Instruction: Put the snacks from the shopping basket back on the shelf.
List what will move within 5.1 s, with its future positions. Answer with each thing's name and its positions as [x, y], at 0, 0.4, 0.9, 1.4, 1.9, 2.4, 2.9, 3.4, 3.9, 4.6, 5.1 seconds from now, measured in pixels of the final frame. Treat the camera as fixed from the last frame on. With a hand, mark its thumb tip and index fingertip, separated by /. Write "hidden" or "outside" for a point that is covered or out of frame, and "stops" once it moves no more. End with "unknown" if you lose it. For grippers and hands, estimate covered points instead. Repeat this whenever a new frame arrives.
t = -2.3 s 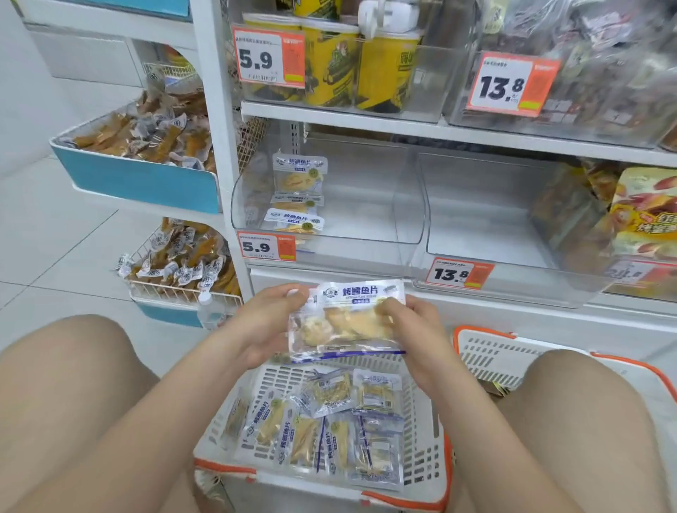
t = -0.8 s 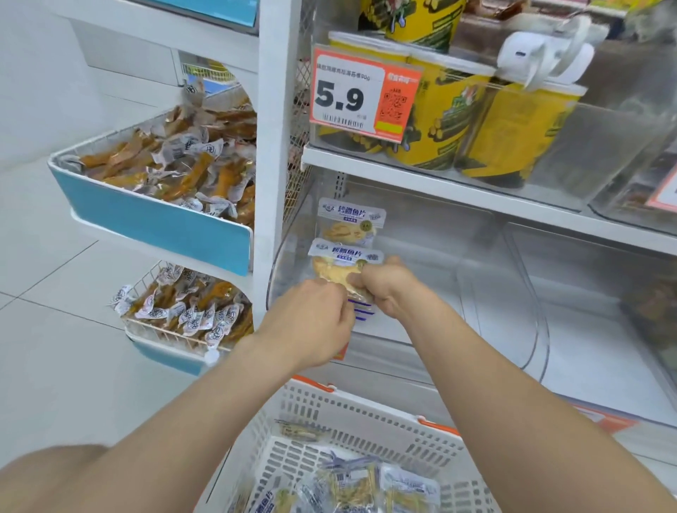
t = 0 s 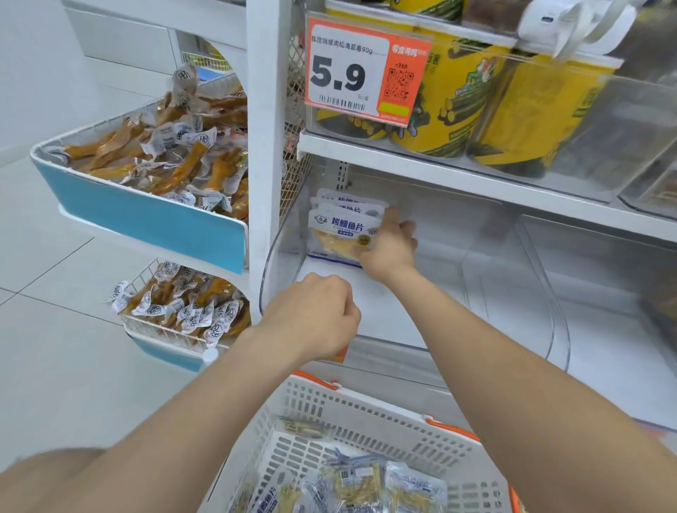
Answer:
bunch of white and blue cod fillet packets: hidden hidden hidden hidden hidden hidden hidden [345, 475] [393, 491] [446, 330] [357, 247]
small stack of cod fillet packets: [348, 209] [347, 213] [349, 206] [347, 204] [360, 227] hidden hidden hidden hidden hidden hidden
left hand: [347, 303]/[346, 311] [347, 302]/[342, 312] [348, 297]/[337, 310] [350, 297]/[338, 308] [381, 382]/[371, 376] outside/[340, 510] outside/[347, 490] [340, 484]/[341, 472] [366, 489]/[394, 481] [379, 337]/[372, 306] [287, 276]/[264, 245]
right hand: [360, 247]/[386, 214] [339, 243]/[377, 234] [357, 238]/[397, 220] [349, 244]/[384, 239] [427, 350]/[412, 344] outside outside/[406, 491] [434, 487]/[437, 485] [447, 511]/[458, 493] [490, 396]/[514, 357] [377, 258]/[388, 241]

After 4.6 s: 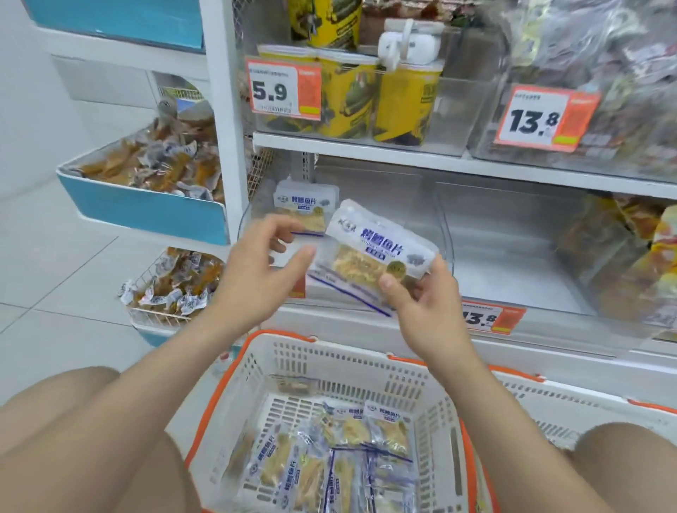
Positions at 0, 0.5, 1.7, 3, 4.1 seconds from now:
bunch of white and blue cod fillet packets: [370, 259] [319, 225] [301, 224] stops
bunch of white and blue cod fillet packets: hidden hidden hidden [322, 474] [346, 287]
left hand: [309, 251]/[303, 232] [256, 237]/[236, 215] [311, 397]/[315, 390] [312, 456]/[310, 440] [320, 290]/[326, 255]
right hand: [384, 281]/[397, 255] [329, 227]/[337, 214] [356, 375]/[356, 368] [360, 472]/[346, 466] [365, 299]/[369, 283]

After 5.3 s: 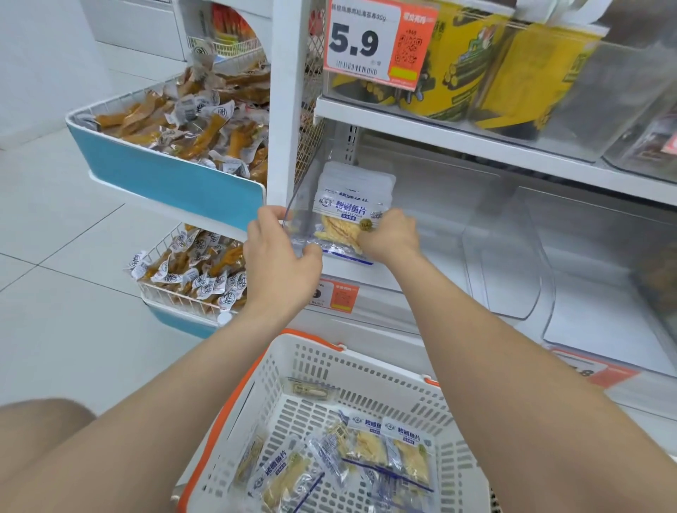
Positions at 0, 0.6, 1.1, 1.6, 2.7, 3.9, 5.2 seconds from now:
bunch of white and blue cod fillet packets: hidden hidden hidden hidden [304, 475] [387, 394] [422, 402]
left hand: [312, 243]/[290, 213] [313, 246]/[288, 213] [309, 258]/[288, 225] [284, 445]/[298, 432] [299, 489]/[280, 448] [402, 437]/[407, 403] [432, 440]/[443, 388]
right hand: [367, 235]/[375, 233] [355, 232]/[372, 234] [393, 233]/[403, 238] [388, 506]/[386, 507] [366, 496]/[379, 451] [412, 430]/[396, 415] [441, 432]/[462, 423]

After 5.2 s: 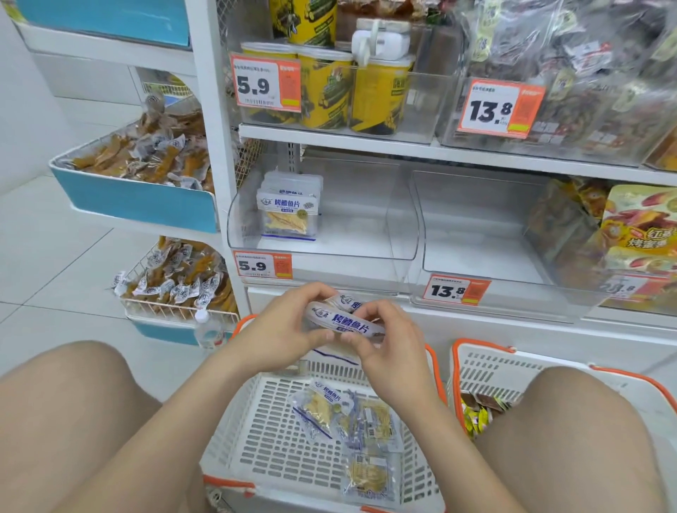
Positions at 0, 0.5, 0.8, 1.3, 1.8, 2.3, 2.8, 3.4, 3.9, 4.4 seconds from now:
bunch of white and blue cod fillet packets: [343, 326] [340, 292] [338, 266] [305, 200] [292, 227] [289, 231] [287, 250] stops
left hand: [338, 336]/[342, 301] [328, 294]/[319, 264] [317, 291]/[324, 245] [261, 216]/[232, 210] [233, 240]/[225, 228] [246, 234]/[227, 227] [246, 259]/[230, 257] [308, 403]/[319, 395] [305, 427]/[327, 389] [307, 430]/[302, 406]
right hand: [346, 333]/[356, 321] [351, 294]/[372, 269] [341, 267]/[365, 246] [317, 218]/[334, 187] [287, 225]/[310, 217] [281, 230]/[307, 226] [314, 238]/[322, 239] [374, 398]/[371, 401] [362, 472]/[345, 438] [358, 399]/[362, 396]

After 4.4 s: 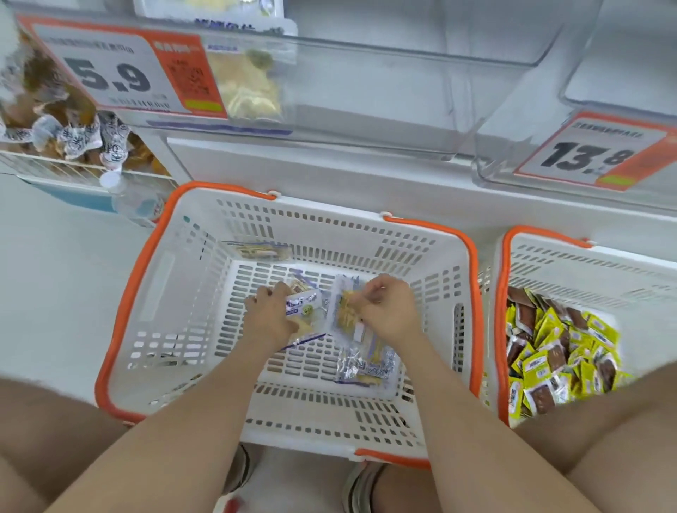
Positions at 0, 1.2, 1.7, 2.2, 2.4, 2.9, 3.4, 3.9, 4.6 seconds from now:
bunch of white and blue cod fillet packets: [303, 314] [283, 171] outside [229, 54] [231, 57] outside outside outside [219, 63]
left hand: [292, 326]/[286, 299] [164, 58]/[230, 86] outside outside outside outside outside outside [52, 21]/[42, 29]
right hand: [358, 301]/[364, 298] [312, 205]/[319, 148] [281, 8]/outside [220, 74]/[250, 60] [234, 72]/[259, 59] [222, 4]/outside [224, 15]/outside outside outside

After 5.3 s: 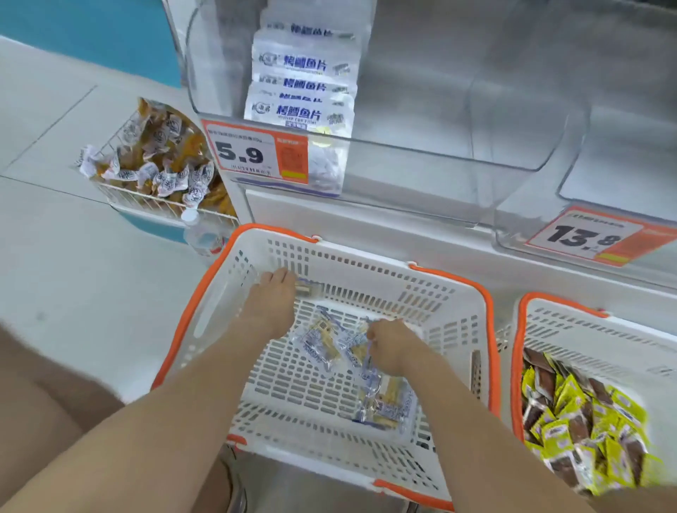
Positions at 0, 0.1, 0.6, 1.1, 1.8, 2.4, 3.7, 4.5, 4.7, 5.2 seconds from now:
bunch of white and blue cod fillet packets: hidden hidden [329, 342] [325, 338] [336, 347] [391, 262] [355, 113] [304, 118] [295, 119] [292, 99]
left hand: [282, 304]/[290, 278] [282, 306]/[291, 280] [333, 367]/[326, 335] [326, 361]/[308, 338] [325, 352]/[329, 335] [291, 298]/[309, 282] [343, 90]/outside [223, 74]/[190, 41] [225, 82]/[193, 41] [220, 97]/[192, 38]
right hand: [379, 344]/[376, 344] [378, 355]/[376, 354] [356, 374]/[380, 351] [372, 343]/[383, 343] [372, 335]/[390, 327] [433, 261]/[425, 242] [391, 141]/outside [317, 140]/[339, 107] [301, 151]/[314, 137] [291, 132]/[352, 75]

